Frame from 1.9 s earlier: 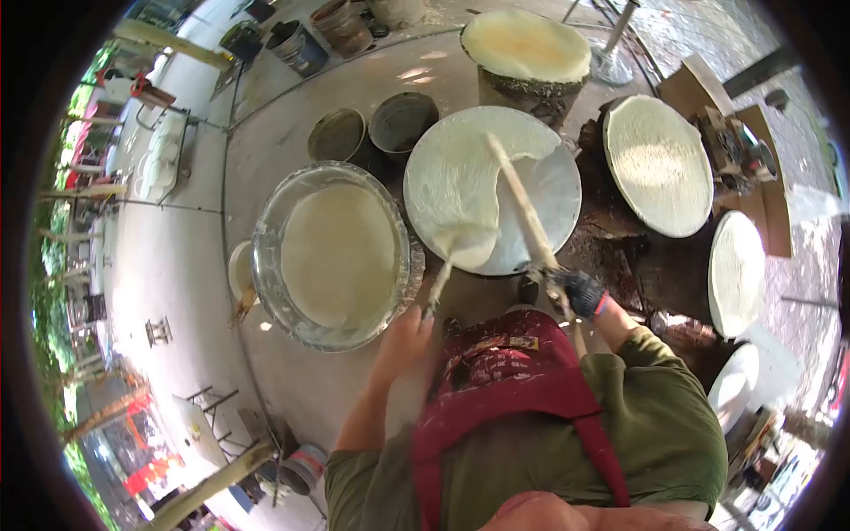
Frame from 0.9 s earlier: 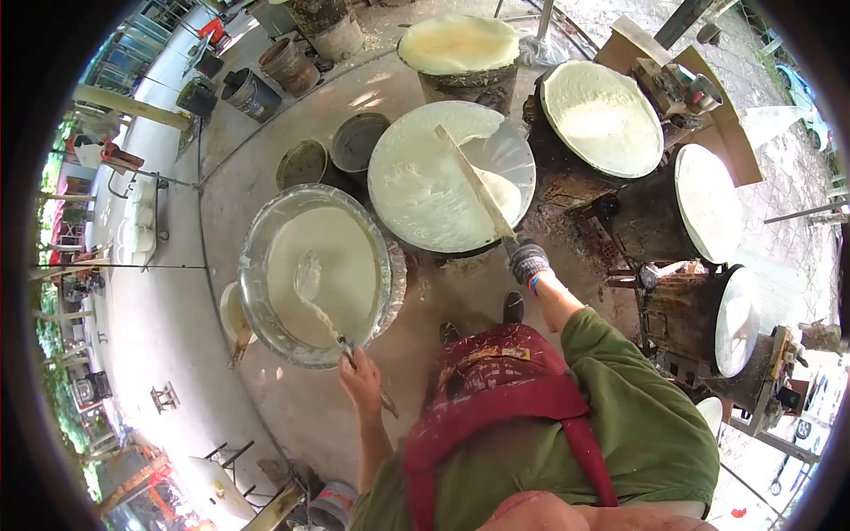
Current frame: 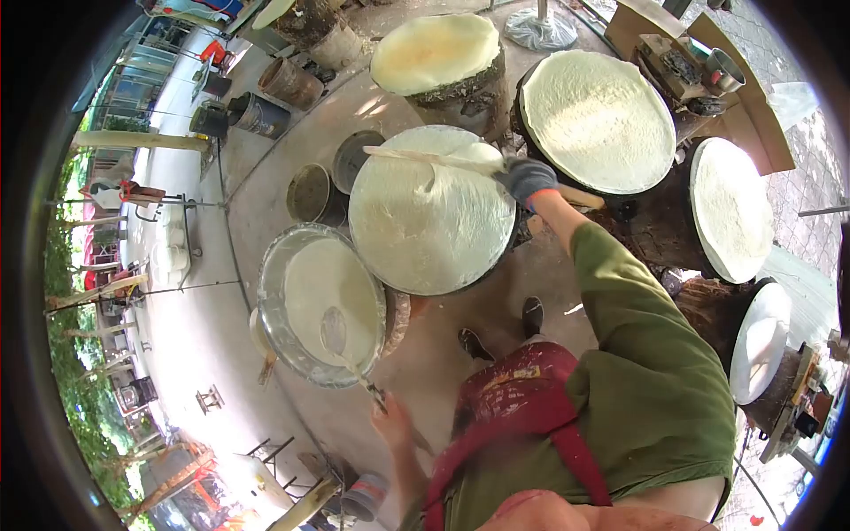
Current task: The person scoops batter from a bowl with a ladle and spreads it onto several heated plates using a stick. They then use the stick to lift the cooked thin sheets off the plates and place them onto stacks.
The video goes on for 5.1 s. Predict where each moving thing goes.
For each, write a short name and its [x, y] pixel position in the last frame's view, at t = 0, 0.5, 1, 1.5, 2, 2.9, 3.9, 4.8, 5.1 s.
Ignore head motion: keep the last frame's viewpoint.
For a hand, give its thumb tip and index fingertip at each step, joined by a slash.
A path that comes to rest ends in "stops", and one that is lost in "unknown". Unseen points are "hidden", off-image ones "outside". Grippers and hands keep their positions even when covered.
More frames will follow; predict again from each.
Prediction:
metal ladle: [356, 372] [373, 344] [368, 281] [393, 241] [359, 229] [792, 390] [791, 292] [780, 308] [776, 311]
long flat wooden stick: [478, 169] [508, 238] [510, 209] [460, 261] [482, 254] [742, 426] [760, 371] [768, 383] [761, 364]
left hand: [386, 393]/[391, 395] [398, 371]/[402, 378] [383, 296]/[392, 310] [405, 253]/[408, 264] [351, 250]/[366, 260] [788, 390]/[780, 399] [779, 304]/[774, 303] [768, 330]/[767, 331] [765, 333]/[763, 334]
right hand: [494, 176]/[509, 168] [529, 269]/[525, 270] [538, 250]/[534, 252] [479, 305]/[479, 309] [491, 285]/[493, 291] [717, 441]/[719, 438] [748, 388]/[747, 383] [757, 400]/[756, 396] [749, 398]/[751, 390]

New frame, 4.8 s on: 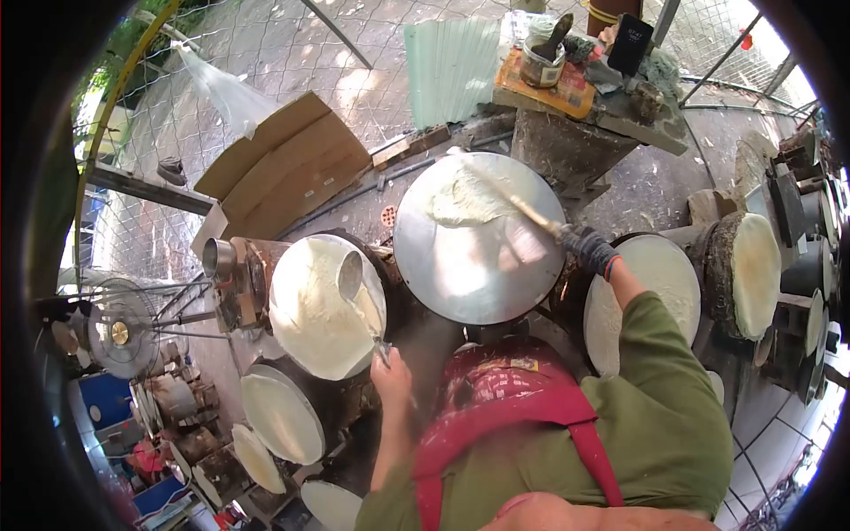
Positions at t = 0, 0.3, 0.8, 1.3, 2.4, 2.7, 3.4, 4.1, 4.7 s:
metal ladle: [371, 323] [376, 328] [377, 336] [375, 312] [336, 342] [329, 370] [383, 393] [393, 382] [437, 346]
long flat wooden stick: [534, 215] [502, 239] [516, 199] [492, 239] [425, 312] [493, 308] [518, 319] [549, 205] [561, 290]
left hand: [396, 349]/[396, 354] [402, 351]/[402, 357] [401, 359]/[403, 366] [394, 336]/[393, 343] [356, 382]/[353, 382] [345, 398]/[348, 400] [410, 419]/[410, 422] [421, 410]/[422, 416] [454, 370]/[455, 378]
right hand: [554, 247]/[552, 242] [550, 260]/[540, 253] [552, 229]/[547, 225] [543, 246]/[536, 242] [427, 326]/[431, 316] [483, 323]/[484, 325] [535, 336]/[544, 337] [556, 217]/[568, 210] [575, 309]/[569, 315]

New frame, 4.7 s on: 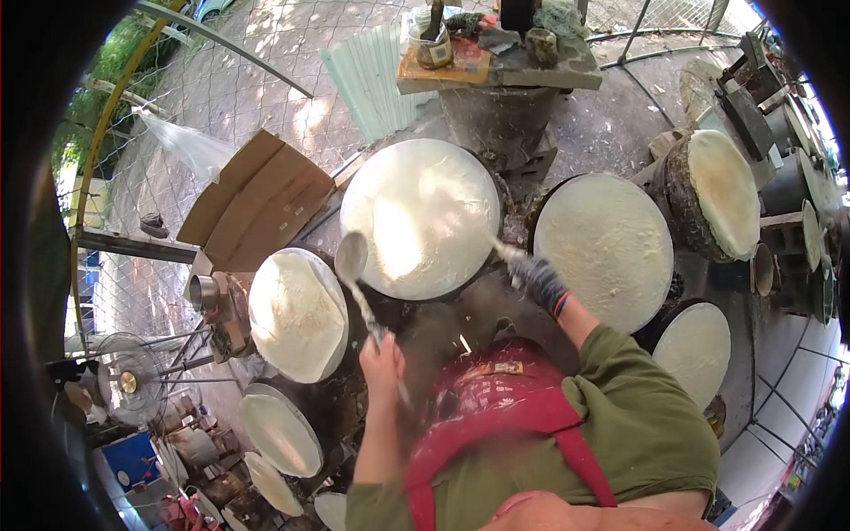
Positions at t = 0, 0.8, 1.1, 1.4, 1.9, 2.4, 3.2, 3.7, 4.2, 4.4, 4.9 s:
metal ladle: [368, 312] [406, 263] [344, 291] [297, 363] [278, 501] outside outside outside outside outside outside
long flat wooden stick: [494, 243] [461, 284] [484, 241] [479, 255] [299, 397] [235, 366] [287, 494] [277, 489] [253, 488] [247, 511] [227, 500]
thin round pale sheet: [297, 316] [297, 316] [297, 316] [297, 316] [297, 316] [277, 325] [274, 431] [274, 431] [281, 453] [269, 480] [255, 521]
thin round pale sheet: [280, 431] [280, 431] [280, 431] [280, 431] [280, 431] [280, 431] hidden hidden hidden [275, 475] [255, 521]
left hand: [390, 334]/[393, 342] [417, 266]/[423, 271] [347, 324]/[357, 324] [300, 385]/[306, 383] [287, 511]/[288, 506] outside outside outside outside outside outside
right hand: [512, 258]/[511, 267] [470, 296]/[471, 308] [498, 272]/[496, 273] [498, 284]/[494, 281] [315, 389]/[305, 377] [237, 352]/[231, 350] [288, 488]/[279, 484] [287, 491]/[268, 475] [256, 479]/[252, 475] [244, 504]/[239, 500] [233, 505]/[232, 503]

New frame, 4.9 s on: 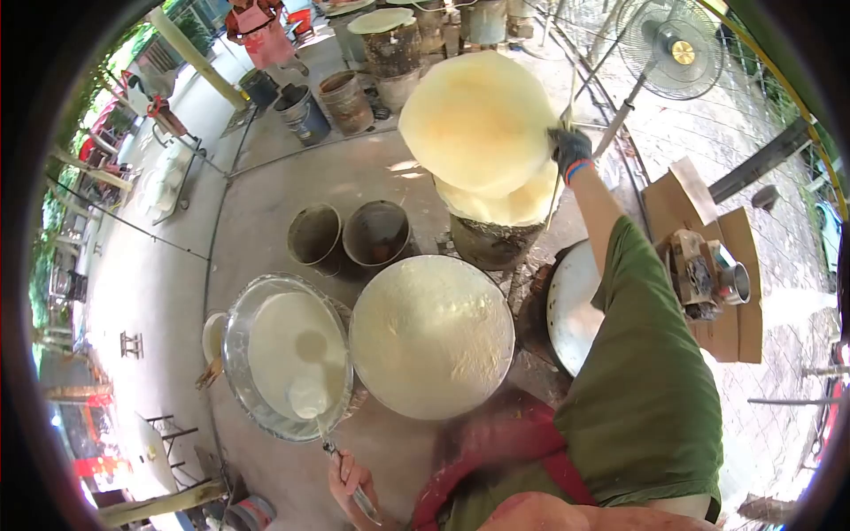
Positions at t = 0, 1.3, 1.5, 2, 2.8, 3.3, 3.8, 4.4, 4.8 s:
metal ladle: [327, 441] [316, 378] [310, 420] [253, 485] [349, 445] [657, 355] [633, 297] [553, 295] [546, 335]
long flat wooden stick: [566, 126] [409, 427] [377, 450] [348, 487] [515, 441] [650, 396] [646, 366] [656, 338] [671, 337]
thin round pale sheet: [478, 123] [499, 176] stops
left hand: [331, 460]/[342, 456] [313, 390]/[309, 393] [307, 429]/[312, 441] [251, 493]/[259, 504] [334, 448]/[345, 461] [651, 364]/[648, 378] [634, 320]/[624, 309] [551, 335]/[546, 336] [554, 367]/[552, 372]
right hand: [550, 128]/[554, 128] [412, 475]/[420, 464] [399, 491]/[406, 477] [395, 528]/[399, 518] [505, 491]/[517, 479] [631, 435]/[636, 426] [639, 378]/[633, 377] [648, 367]/[647, 360] [670, 349]/[661, 351]

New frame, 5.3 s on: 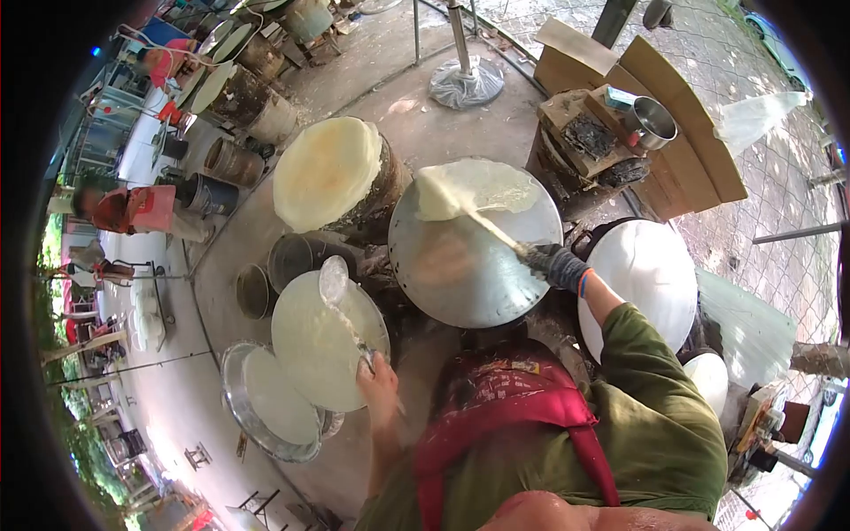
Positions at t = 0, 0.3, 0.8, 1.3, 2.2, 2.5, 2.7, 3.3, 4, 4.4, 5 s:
metal ladle: [356, 336] [361, 340] [372, 345] [377, 295] [336, 352] [318, 379] [321, 391] [371, 393] [405, 386] [408, 381] [453, 365]
long flat wooden stick: [505, 239] [510, 216] [496, 243] [505, 250] [422, 325] [464, 324] [452, 327] [516, 318] [529, 289] [534, 218] [572, 278]
left hand: [377, 354]/[381, 367] [383, 355]/[387, 364] [392, 362]/[394, 372] [391, 315]/[386, 324] [356, 383]/[354, 388] [335, 403]/[336, 408] [341, 412]/[343, 417] [389, 410]/[394, 415] [426, 402]/[426, 405] [425, 406]/[428, 410] [468, 390]/[471, 393]
right hand: [523, 255]/[524, 265] [539, 233]/[536, 233] [529, 251]/[533, 254] [544, 250]/[538, 248] [423, 330]/[422, 325] [463, 330]/[465, 331] [448, 344]/[452, 338] [527, 341]/[533, 339] [554, 310]/[560, 310] [528, 223]/[542, 212] [577, 310]/[582, 295]

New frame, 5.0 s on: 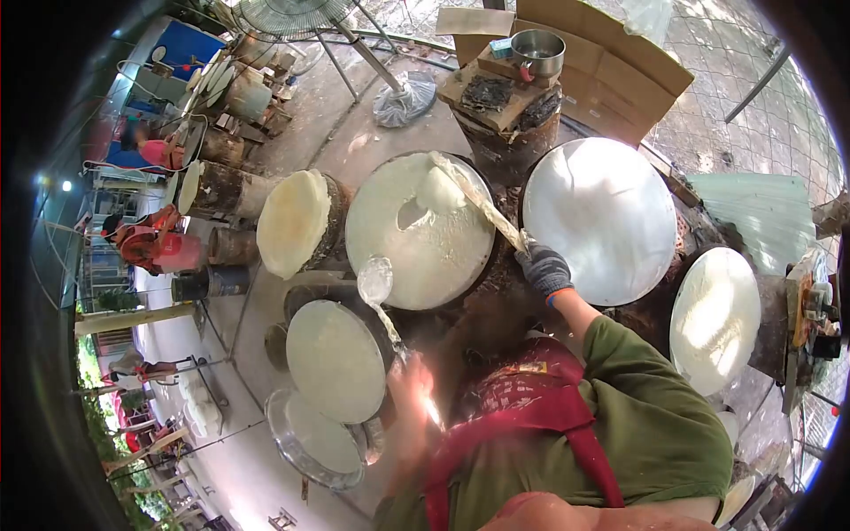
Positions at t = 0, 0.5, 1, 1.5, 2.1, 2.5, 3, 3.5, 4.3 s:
metal ladle: [393, 335] [394, 334] [385, 343] [370, 234] [374, 297] [349, 285] [569, 232] [612, 184] [487, 225]
long flat wooden stick: [502, 223] [486, 215] [479, 238] [472, 258] [447, 285] [462, 286] [654, 305] [647, 264] [638, 243]
left hand: [415, 354]/[422, 358] [416, 355]/[422, 359] [406, 357]/[413, 361] [379, 241]/[383, 249] [381, 300]/[386, 305] [340, 291]/[347, 296] [557, 251]/[571, 265] [622, 214]/[608, 200] [496, 254]/[493, 261]
right hand: [519, 251]/[523, 235] [500, 240]/[505, 229] [502, 252]/[501, 260] [501, 287]/[501, 280] [470, 311]/[470, 306] [458, 311]/[462, 315] [647, 330]/[651, 316] [638, 288]/[637, 283] [639, 268]/[633, 275]

